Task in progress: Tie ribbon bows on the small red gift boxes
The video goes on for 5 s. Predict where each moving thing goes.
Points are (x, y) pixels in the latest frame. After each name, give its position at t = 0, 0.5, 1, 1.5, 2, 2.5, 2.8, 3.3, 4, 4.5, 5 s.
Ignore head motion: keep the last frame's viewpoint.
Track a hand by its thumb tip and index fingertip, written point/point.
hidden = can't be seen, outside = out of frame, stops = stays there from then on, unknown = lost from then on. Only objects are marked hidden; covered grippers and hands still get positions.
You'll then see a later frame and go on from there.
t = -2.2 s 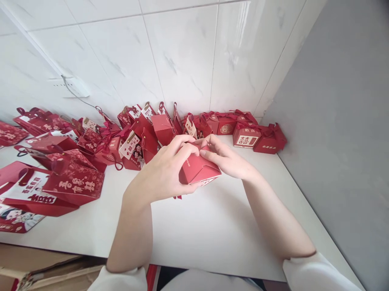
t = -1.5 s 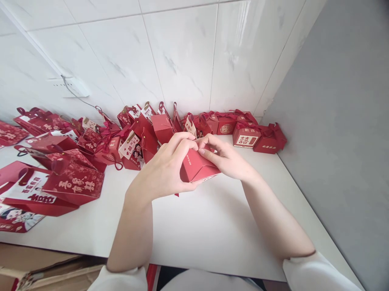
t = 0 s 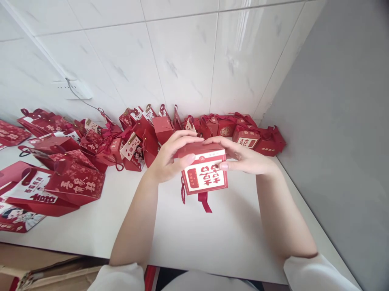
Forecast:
red gift box with white label, bow and cord handle: (204, 168) (202, 160) (200, 152) (201, 175) (203, 175) (203, 176) (203, 174) (197, 168) (199, 142) (199, 141) (200, 148)
right hand: (217, 163)/(203, 145) (211, 177)/(203, 127) (214, 174)/(205, 131) (220, 168)/(208, 153) (211, 160)/(212, 165) (207, 160)/(210, 166) (208, 151)/(204, 153) (207, 156)/(202, 142) (212, 132)/(215, 121) (213, 134)/(215, 123) (206, 154)/(215, 140)

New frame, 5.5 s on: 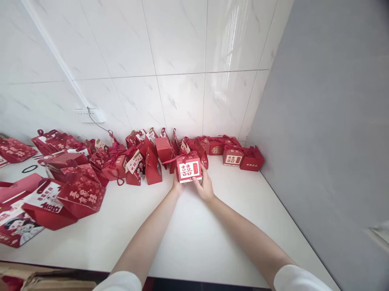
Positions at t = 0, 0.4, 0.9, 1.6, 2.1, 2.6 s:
red gift box with white label, bow and cord handle: (189, 168) (194, 175) (192, 176) (191, 173) (186, 174) (196, 170)
left hand: (180, 166)/(187, 164) (180, 172)/(189, 171) (182, 177)/(188, 172) (187, 178)/(183, 168) (178, 176)/(183, 169) (187, 177)/(185, 169)
right hand: (194, 177)/(201, 162) (197, 183)/(204, 170) (202, 181)/(203, 171) (195, 185)/(204, 170) (199, 181)/(199, 170) (196, 183)/(211, 169)

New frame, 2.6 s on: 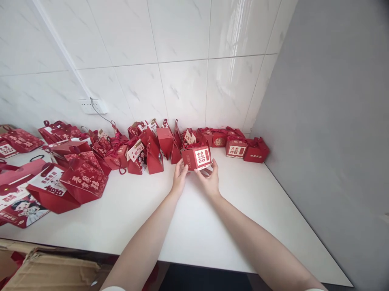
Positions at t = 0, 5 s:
right hand: (197, 171)/(212, 158) (222, 277)/(210, 262)

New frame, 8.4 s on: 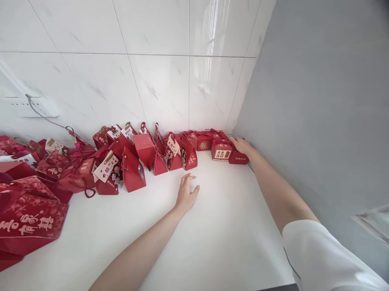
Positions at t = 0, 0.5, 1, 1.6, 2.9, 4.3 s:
red gift box with gold emblem and ribbon bow: (239, 154) (213, 177) (182, 188) (179, 191) (175, 201) (170, 214)
left hand: (197, 186)/(196, 179) (192, 191)/(187, 175) (168, 177)/(169, 175) (169, 189)/(168, 189) (166, 188)/(167, 189) (156, 215)/(157, 207)
right hand: (231, 137)/(232, 140) (216, 157)/(216, 157) (182, 165)/(183, 167) (182, 178)/(182, 178) (177, 178)/(178, 179) (178, 200)/(180, 204)

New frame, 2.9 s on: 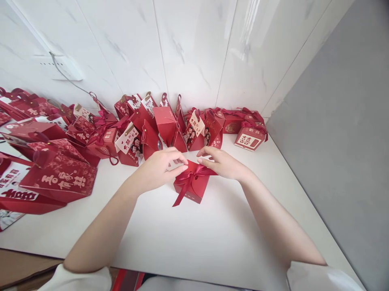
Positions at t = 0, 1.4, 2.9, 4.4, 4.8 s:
red gift box with gold emblem and ribbon bow: (192, 182) (186, 193) (193, 192) (203, 164) (202, 161)
left hand: (186, 169)/(187, 171) (174, 195)/(175, 187) (182, 188)/(181, 189) (155, 142)/(169, 142) (157, 140)/(161, 142)
right hand: (200, 160)/(199, 160) (200, 186)/(201, 189) (206, 181)/(202, 182) (216, 173)/(205, 138) (216, 173)/(207, 134)

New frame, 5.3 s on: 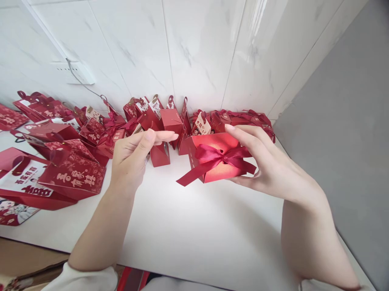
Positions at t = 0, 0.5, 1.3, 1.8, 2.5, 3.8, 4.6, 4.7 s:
red gift box with gold emblem and ribbon bow: (215, 158) (212, 154) (205, 154) (100, 124) (136, 160) (221, 192) (215, 175) (214, 174)
left hand: (155, 133)/(172, 133) (198, 176)/(193, 131) (194, 168)/(186, 124) (115, 140)/(84, 111) (129, 173)/(131, 129) (167, 194)/(156, 160) unknown
right hand: (228, 171)/(227, 127) (226, 169)/(227, 123) (221, 166)/(224, 121) (227, 162)/(226, 123) (224, 165)/(216, 136) unknown

